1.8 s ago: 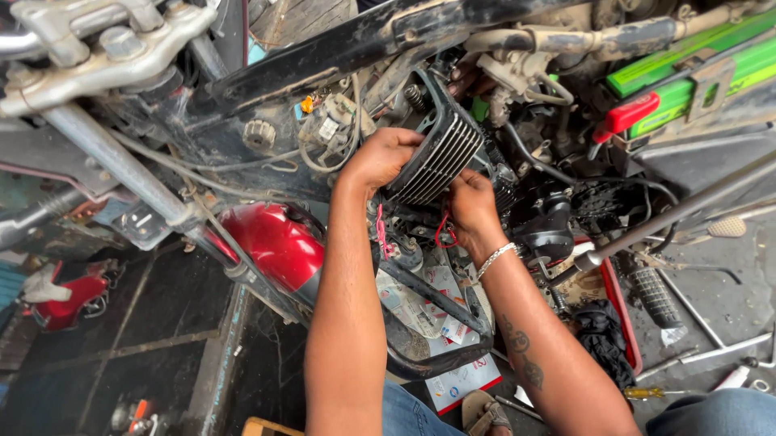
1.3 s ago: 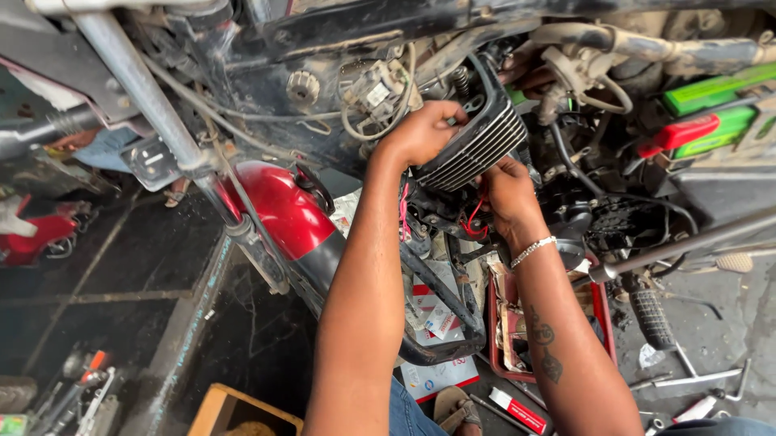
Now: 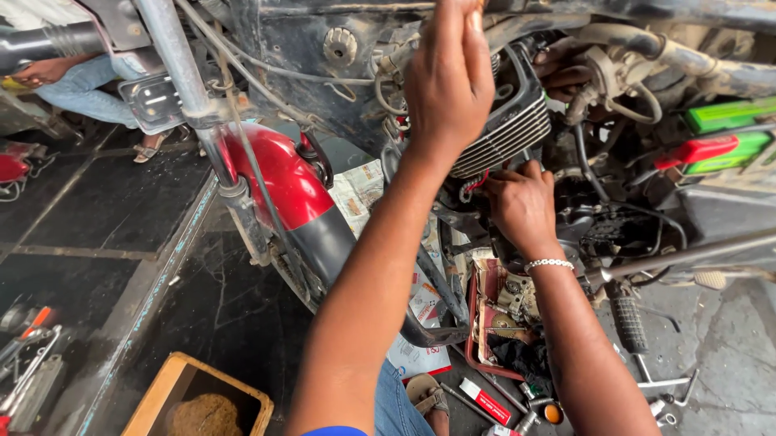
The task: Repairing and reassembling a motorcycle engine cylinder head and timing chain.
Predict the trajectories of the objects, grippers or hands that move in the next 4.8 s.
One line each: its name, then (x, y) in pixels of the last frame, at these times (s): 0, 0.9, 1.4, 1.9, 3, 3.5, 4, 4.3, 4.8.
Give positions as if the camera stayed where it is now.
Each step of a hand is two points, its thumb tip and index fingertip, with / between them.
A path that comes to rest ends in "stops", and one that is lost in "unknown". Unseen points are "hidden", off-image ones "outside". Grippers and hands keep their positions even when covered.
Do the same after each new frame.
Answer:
red wire: (477, 183) (511, 83) (520, 69) (509, 79) (457, 42) (470, 39) (447, 68) (429, 88) (425, 84)
left hand: (473, 16)/(473, 4) (484, 73)/(472, 71) (506, 26)/(522, 43) (474, 18)/(488, 37) (453, 94)/(438, 83) (461, 76)/(451, 82) (453, 86)/(428, 74) (428, 86)/(399, 84) (424, 87)/(403, 107)
right hand: (490, 191)/(486, 183) (494, 177)/(501, 176) (503, 174)/(507, 177) (510, 180)/(513, 181) (509, 171)/(511, 173) (510, 173)/(513, 175) (512, 173)/(518, 168) (513, 173)/(518, 164) (530, 169)/(534, 157)

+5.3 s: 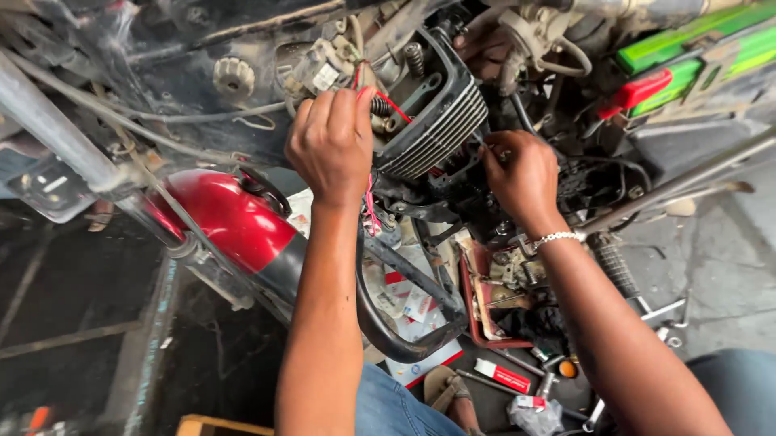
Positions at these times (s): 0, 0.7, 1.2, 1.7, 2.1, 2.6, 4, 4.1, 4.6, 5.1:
black finned cylinder head: (430, 111) (415, 129) (411, 138) (420, 133) (420, 140) (420, 128) (435, 121) (447, 136) stops
red wire: (381, 99) (378, 114) (367, 113) (376, 113) (377, 110) (379, 124) (374, 121) (375, 112) (329, 127) (349, 127)
left hand: (373, 89)/(351, 110) (368, 98)/(351, 112) (371, 96)/(353, 105) (392, 122)/(378, 123) (412, 113)/(392, 116) (394, 111)/(383, 125) (394, 102)/(381, 110) (393, 98)/(382, 109) (348, 109)/(344, 126) (369, 108)/(354, 137)
right hand: (484, 149)/(488, 141) (450, 140)/(447, 108) (388, 114)/(394, 107) (394, 102)/(398, 97) (400, 96)/(408, 96) (445, 129)/(421, 101) (432, 181)/(435, 143) (436, 204)/(457, 167) (441, 214)/(459, 169) (417, 223)/(412, 206)

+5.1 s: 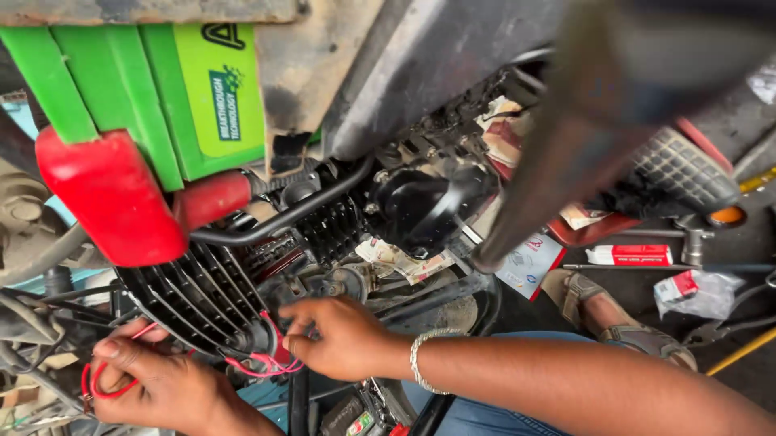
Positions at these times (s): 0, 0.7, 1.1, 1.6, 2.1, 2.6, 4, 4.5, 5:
black finned cylinder head: (200, 297) (202, 315) (205, 311) (196, 311) (196, 311) (196, 311) (221, 301) (148, 264) (153, 288)
red wire: (112, 375) (118, 389) (120, 385) (113, 391) (112, 369) (107, 387) (122, 390) hidden hidden
left hand: (105, 343)/(154, 336) (115, 351)/(177, 343) (126, 354)/(163, 350) (114, 357)/(134, 364) (106, 335)/(155, 331) (101, 348)/(151, 344) (146, 326)/(139, 323) (97, 355)/(118, 334) (42, 393)/(107, 352)
right hand: (288, 342)/(282, 314) (264, 337)/(260, 301) (250, 325)/(245, 316) (250, 396)/(271, 380) (273, 386)/(303, 376) (271, 355)/(245, 254) (143, 364)/(178, 332) (102, 349)/(119, 336) (134, 386)/(119, 361)

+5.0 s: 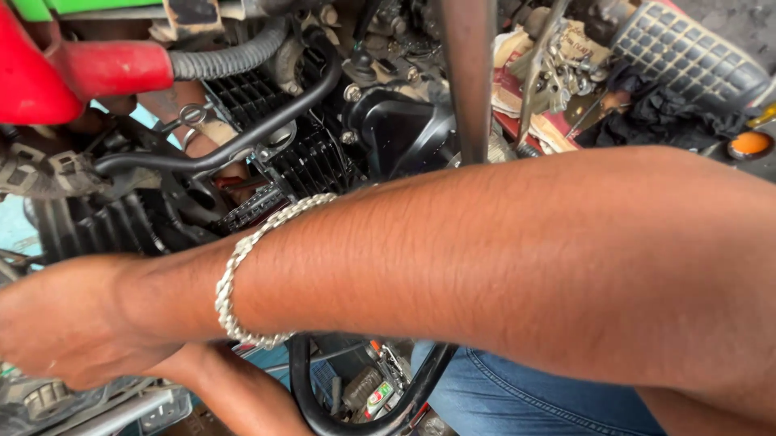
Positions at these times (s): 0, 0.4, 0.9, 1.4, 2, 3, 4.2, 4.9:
black finned cylinder head: (115, 236) (103, 226) (118, 225) (140, 233) (191, 247) (170, 263) (176, 251) (174, 257)
red wire: hidden hidden hidden hidden (98, 331) (83, 344) (72, 335) (67, 339)
left hand: outside/(70, 298) (1, 318)/(67, 293) (38, 294)/(37, 300) (54, 301)/(67, 301) (74, 295)/(125, 293) (73, 306)/(117, 303) (51, 305)/(108, 299) (45, 306)/(111, 299)
right hand: (102, 331)/(85, 308) (104, 327)/(96, 302) (123, 315)/(122, 289) (119, 336)/(127, 321) (244, 382)/(229, 369) (284, 260)/(225, 180) (287, 363)/(286, 350) (230, 218)/(200, 190)

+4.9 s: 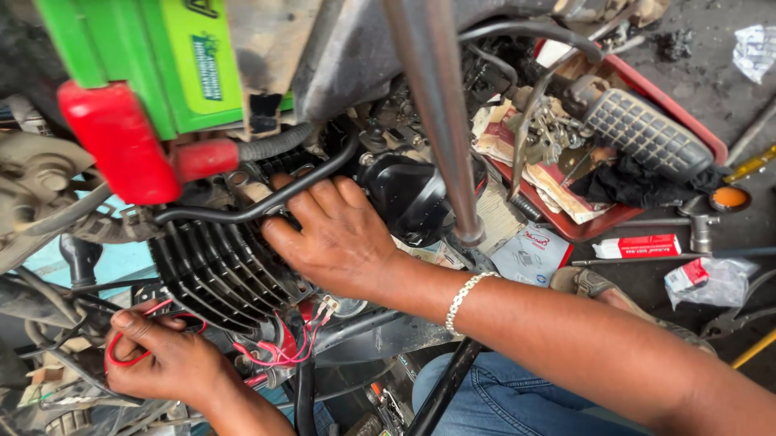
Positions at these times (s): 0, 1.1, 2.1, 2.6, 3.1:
black finned cylinder head: (224, 272) (255, 252) (260, 227) (274, 209) (251, 223)
red wire: (129, 343) (136, 340) (150, 302) (147, 306) (143, 305)
left hand: (115, 311)/(166, 309) (126, 319)/(167, 313) (110, 301)/(147, 290) (109, 309)/(146, 292) (106, 306)/(137, 292)
right hand: (290, 238)/(268, 212) outside/(318, 429) (209, 295)/(152, 240) (244, 285)/(153, 206) (249, 308)/(195, 283)

